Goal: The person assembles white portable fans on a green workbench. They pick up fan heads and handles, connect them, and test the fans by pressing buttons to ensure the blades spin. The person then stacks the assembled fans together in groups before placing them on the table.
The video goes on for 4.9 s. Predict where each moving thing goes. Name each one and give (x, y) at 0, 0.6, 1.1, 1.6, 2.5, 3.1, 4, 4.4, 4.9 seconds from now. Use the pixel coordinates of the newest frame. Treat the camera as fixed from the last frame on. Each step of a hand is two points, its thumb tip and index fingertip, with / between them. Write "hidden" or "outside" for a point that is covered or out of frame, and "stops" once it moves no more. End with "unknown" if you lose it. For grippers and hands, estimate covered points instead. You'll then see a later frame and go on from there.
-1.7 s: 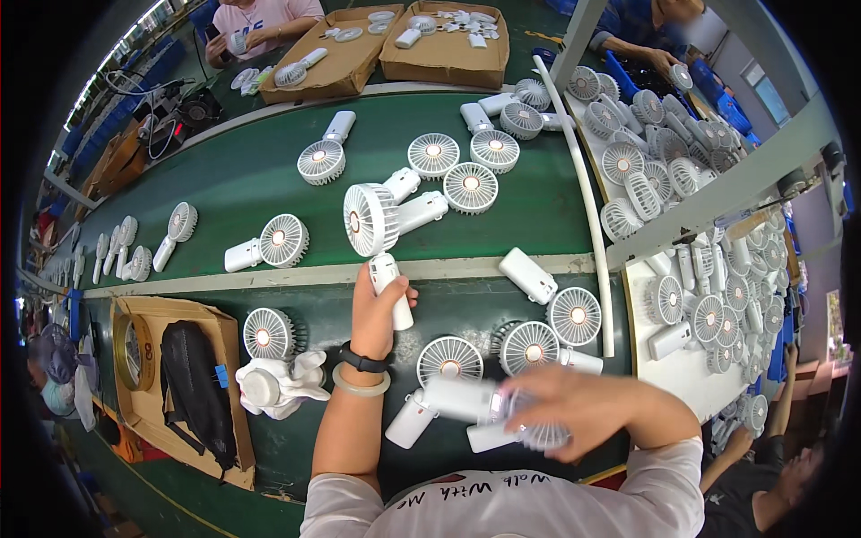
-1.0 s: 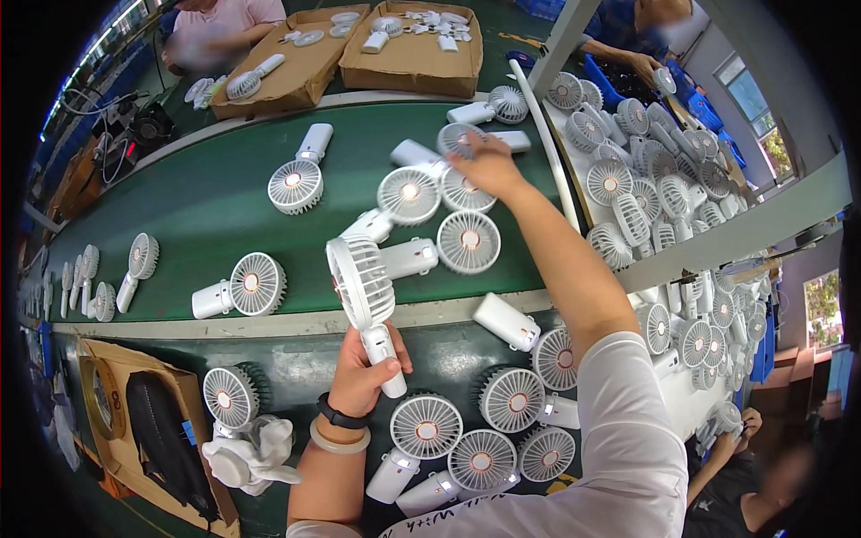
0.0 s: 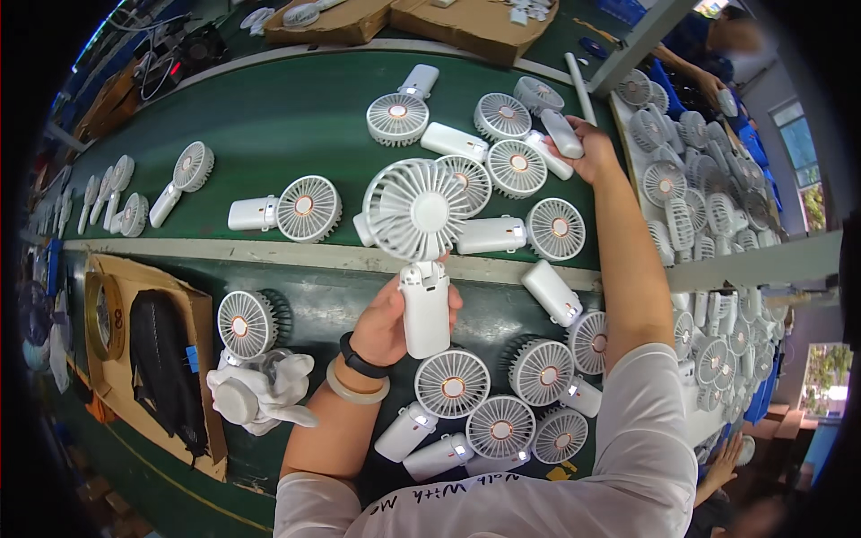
white handheld fan: (421, 253) (423, 252) (403, 245) (384, 255) (405, 270) (349, 257) (344, 263) (352, 274) (334, 281)
white handheld fan: (548, 112) (612, 141) (543, 227) (496, 226) (489, 239) (371, 238) (386, 239) (400, 253) (385, 272)
white handheld fan: (459, 188) (459, 188) (459, 188) (459, 188) (459, 188) (435, 147) (482, 219) (485, 218) (442, 254)
left hand: (395, 293)/(447, 259) (425, 286)/(434, 260) (430, 298)/(424, 260) (444, 315)/(433, 290) (441, 345)/(451, 252) (408, 322)/(412, 245) (398, 328)/(403, 247) (407, 344)/(422, 238) (373, 358)/(422, 264)
right hand: (572, 123)/(562, 117) (626, 170)/(580, 148) (516, 258)/(517, 208) (500, 258)/(496, 220) (490, 277)/(494, 233) (455, 198)/(459, 160) (480, 266)/(485, 216) (474, 262)/(486, 216) (480, 276)/(454, 249)

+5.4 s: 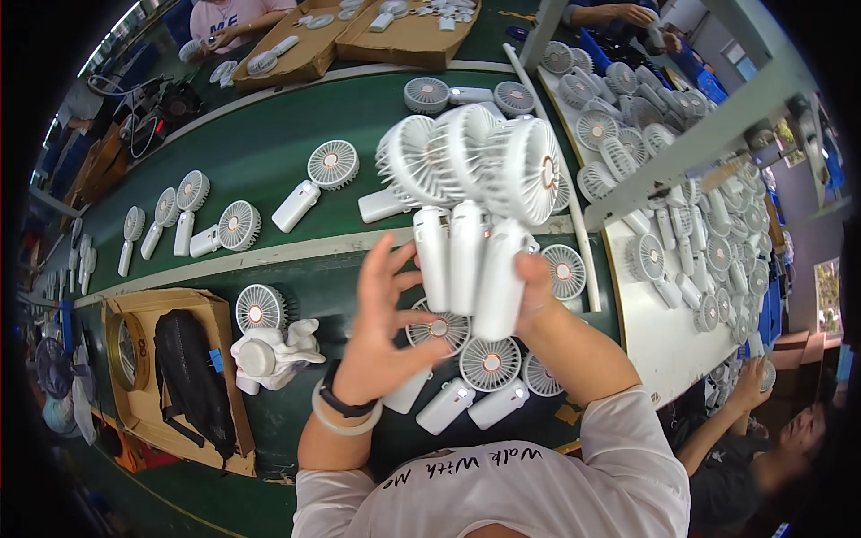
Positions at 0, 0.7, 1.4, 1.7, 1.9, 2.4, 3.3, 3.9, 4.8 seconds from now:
white handheld fan: (422, 202) (564, 270) (664, 300) stops
white handheld fan: (468, 198) (605, 273) (664, 317) stops
white handheld fan: (513, 219) (642, 296) (663, 341) (664, 336) stops
white handheld fan: (398, 200) (398, 200) (427, 188) (406, 196) (390, 205) (374, 208) (377, 208) (380, 216) (365, 214)
white handheld fan: (549, 262) (549, 262) (549, 262) (549, 262) (549, 262) (549, 262) (549, 262) (528, 247) (526, 265)
white handheld fan: (319, 180) (319, 180) (319, 180) (319, 180) (319, 180) (319, 180) (319, 180) (319, 180) (383, 129)
left hand: (452, 339)/(390, 234) (519, 367)/(528, 319) (392, 223)/(414, 215) (389, 249)/(410, 227) (398, 258)/(410, 222) (388, 255)/(398, 222) (392, 257)/(402, 223) (410, 268)/(393, 226) (402, 253)/(391, 227)
right hand: (526, 257)/(439, 234) (661, 332)/(590, 285) (684, 357)/(708, 331) (631, 286)/(638, 259) (542, 253)/(539, 232) (427, 227)/(428, 210) (421, 244)/(448, 238) (516, 239)/(512, 217) (418, 168)/(424, 136)

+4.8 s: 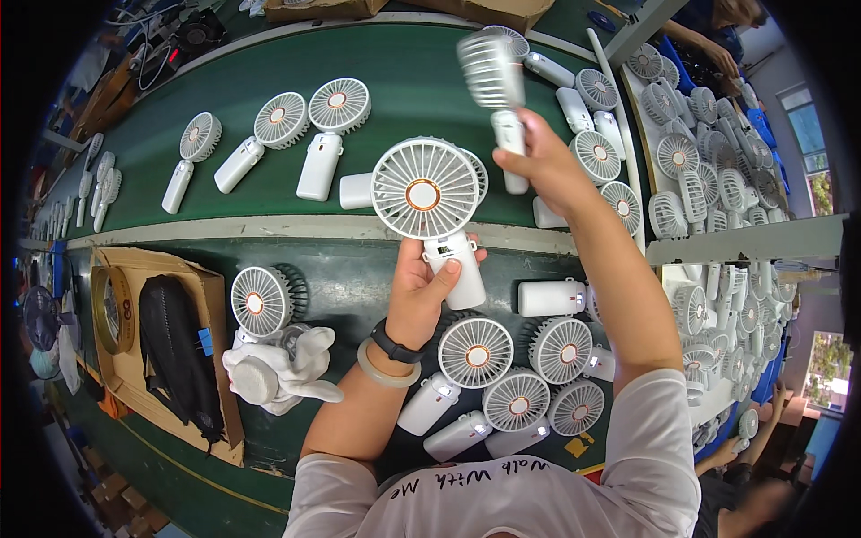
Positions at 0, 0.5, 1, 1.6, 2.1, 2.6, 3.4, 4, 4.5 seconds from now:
white handheld fan: (433, 219) (435, 225) (437, 228) (432, 226) (434, 221) (441, 224) (613, 313) (750, 312) hidden
white handheld fan: (502, 108) (554, 201) (586, 215) (569, 210) (560, 213) (687, 328) (693, 410) (757, 326) hidden
white handheld fan: (383, 188) (383, 188) (383, 188) (383, 188) (383, 188) (383, 188) (383, 188) (501, 184) (427, 204)
left hand: (458, 261)/(445, 220) (461, 270)/(440, 223) (476, 280)/(462, 257) (402, 246)/(449, 270) (427, 252)/(448, 227) (453, 264)/(454, 226) (593, 390)/(606, 329) (452, 215)/(447, 175) (414, 249)/(438, 213)
right hand: (492, 153)/(501, 113) (539, 238)/(531, 195) (541, 251)/(537, 195) (526, 246)/(529, 200) (525, 247)/(529, 199) (615, 336)/(622, 288) (581, 389)/(598, 327) (746, 331)/(742, 319) (707, 324)/(717, 301)

